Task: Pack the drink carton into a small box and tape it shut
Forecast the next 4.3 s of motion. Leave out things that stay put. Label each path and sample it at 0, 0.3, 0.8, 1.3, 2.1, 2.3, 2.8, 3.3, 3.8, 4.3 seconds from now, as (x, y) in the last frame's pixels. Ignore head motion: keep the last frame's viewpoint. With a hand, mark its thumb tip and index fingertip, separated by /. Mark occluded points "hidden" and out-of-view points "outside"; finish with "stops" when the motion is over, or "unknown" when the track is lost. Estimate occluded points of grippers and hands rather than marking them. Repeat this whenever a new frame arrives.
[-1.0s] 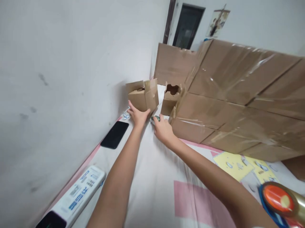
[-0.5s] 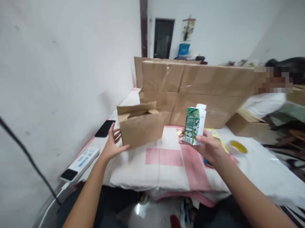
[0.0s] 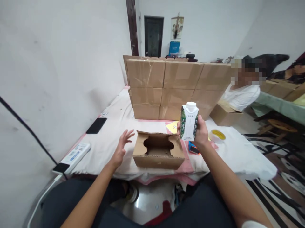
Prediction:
small cardboard box: (159, 151) (162, 154) (153, 150) (163, 162) (157, 150) (156, 149) (157, 145) (155, 147) (153, 148) (156, 147)
green and white drink carton: (189, 122) (172, 135) (158, 142) (159, 157) (152, 150) (147, 149) (156, 147) (159, 147) hidden hidden
left hand: (129, 148)/(129, 129) (140, 167)/(154, 151) (141, 155)/(139, 145) (139, 166)/(136, 159) (136, 154)/(136, 149) (136, 152)/(135, 138) (137, 148)/(143, 145) (135, 141)/(134, 131) (138, 149)/(143, 142) (146, 155)/(153, 147)
right hand: (200, 114)/(181, 118) (170, 145)/(170, 130) (160, 144)/(159, 134) (165, 160)/(163, 154) (158, 152)/(155, 146) (149, 146)/(146, 143) (177, 135)/(172, 133) (177, 149)/(176, 131) (174, 143)/(173, 130) (196, 130)/(194, 126)

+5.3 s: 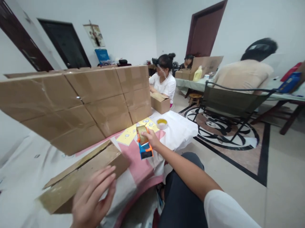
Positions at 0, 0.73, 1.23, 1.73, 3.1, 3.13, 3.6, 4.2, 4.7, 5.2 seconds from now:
orange and blue tape dispenser: (144, 142) (147, 138) (149, 135) (151, 135) (150, 134) (150, 134) (147, 139) (149, 133) (143, 137) (141, 135)
strip of clear tape: hidden hidden hidden hidden hidden hidden hidden (134, 167) (98, 172) (89, 191)
left hand: (113, 179)/(115, 172) (143, 138)/(138, 134) (151, 146)/(149, 148) (149, 154)/(149, 154) (149, 155)/(151, 157) (149, 155)/(151, 157) (148, 156)/(151, 159) (131, 171)/(131, 170) (103, 176)/(103, 172) (94, 193)/(84, 180)

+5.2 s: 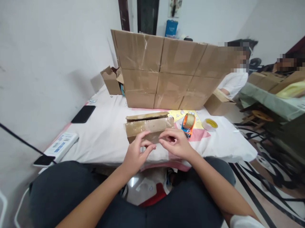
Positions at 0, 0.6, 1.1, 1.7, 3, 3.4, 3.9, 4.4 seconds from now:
small cardboard box: (149, 127) (150, 129) (149, 128) (148, 128) (147, 130) (146, 133) stops
strip of clear tape: (155, 142) (148, 122) (147, 121) (148, 121) (153, 123) (152, 127) stops
small sticker: hidden hidden hidden hidden (201, 110) (168, 142) (166, 141) (162, 148)
left hand: (154, 145)/(150, 132) (142, 138)/(145, 123) (142, 138)/(149, 125) (149, 137)/(154, 128) (145, 138)/(151, 130) (142, 139)/(146, 132) (142, 140)/(144, 132) (161, 151)/(154, 140)
right hand: (161, 139)/(160, 141) (151, 116)/(153, 120) (151, 118)/(154, 121) (159, 113)/(163, 110) (200, 112)/(200, 113) (168, 142)/(169, 141) (165, 141)/(166, 132) (162, 147)/(165, 139)

